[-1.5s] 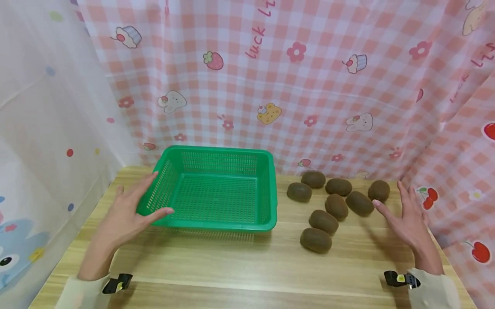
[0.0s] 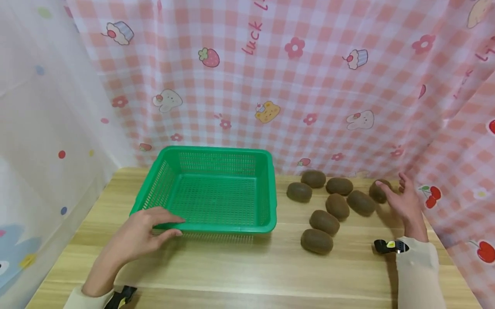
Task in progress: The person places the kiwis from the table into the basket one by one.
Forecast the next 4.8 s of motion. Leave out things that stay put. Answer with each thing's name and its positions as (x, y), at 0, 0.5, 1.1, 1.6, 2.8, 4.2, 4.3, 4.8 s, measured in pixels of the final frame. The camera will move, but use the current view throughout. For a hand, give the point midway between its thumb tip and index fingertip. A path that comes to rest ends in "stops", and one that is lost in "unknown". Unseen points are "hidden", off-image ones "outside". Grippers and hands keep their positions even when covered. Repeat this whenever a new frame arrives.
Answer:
brown kiwi: (380, 191) (381, 190) (386, 193) (386, 186) (358, 175) (323, 181) (320, 181) (312, 184)
right hand: (383, 176) (374, 180) (378, 185) (379, 178) (349, 169) (314, 175) (311, 175) (303, 178)

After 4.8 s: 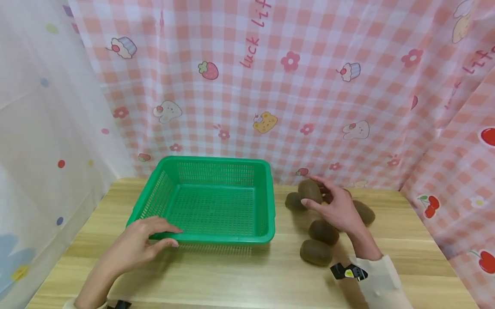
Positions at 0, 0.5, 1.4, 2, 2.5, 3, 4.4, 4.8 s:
brown kiwi: (309, 192) (301, 191) (288, 184) (278, 182) (267, 181) (257, 182) (231, 223) (231, 223)
right hand: (301, 186) (292, 185) (280, 179) (269, 179) (258, 178) (249, 180) (248, 182) (250, 185)

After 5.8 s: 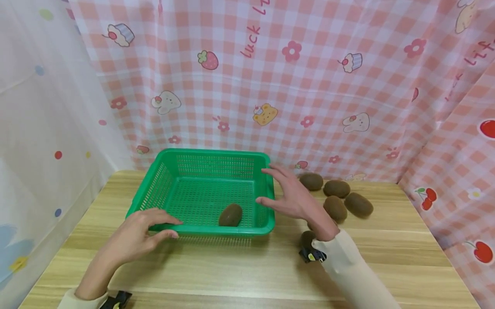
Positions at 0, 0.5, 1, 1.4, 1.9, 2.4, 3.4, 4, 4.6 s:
right hand: (258, 183) (272, 179) (287, 177) (301, 174) (315, 172) (330, 173) (349, 182) (350, 191) (347, 199)

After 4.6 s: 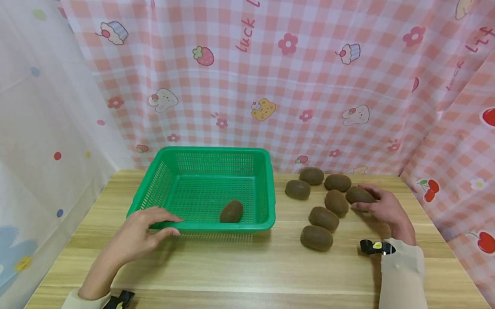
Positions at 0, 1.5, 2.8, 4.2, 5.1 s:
brown kiwi: (360, 197) (355, 190) (332, 182) (305, 180) (289, 176)
right hand: (348, 193) (343, 186) (322, 179) (296, 176) (280, 174)

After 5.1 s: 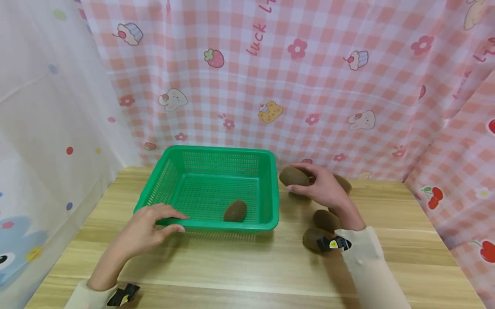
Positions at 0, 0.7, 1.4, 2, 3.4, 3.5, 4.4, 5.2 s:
brown kiwi: (295, 178) (279, 176) (264, 171) (254, 174) (231, 198) stops
right hand: (285, 176) (271, 174) (256, 170) (248, 173) (259, 166) (261, 165) (289, 161) (315, 165)

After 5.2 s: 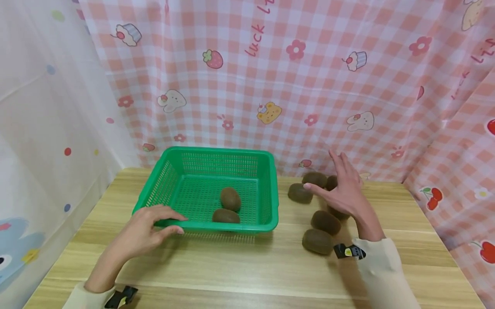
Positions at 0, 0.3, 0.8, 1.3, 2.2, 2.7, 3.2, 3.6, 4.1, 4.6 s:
brown kiwi: (337, 211) (337, 211) (337, 211) (337, 211) (339, 207) (338, 207) (339, 207) (338, 206) (338, 201) (334, 197)
right hand: (314, 166) (323, 169) (334, 176) (339, 183) (336, 193) (332, 198) (332, 198) (332, 198) (331, 193) (328, 190)

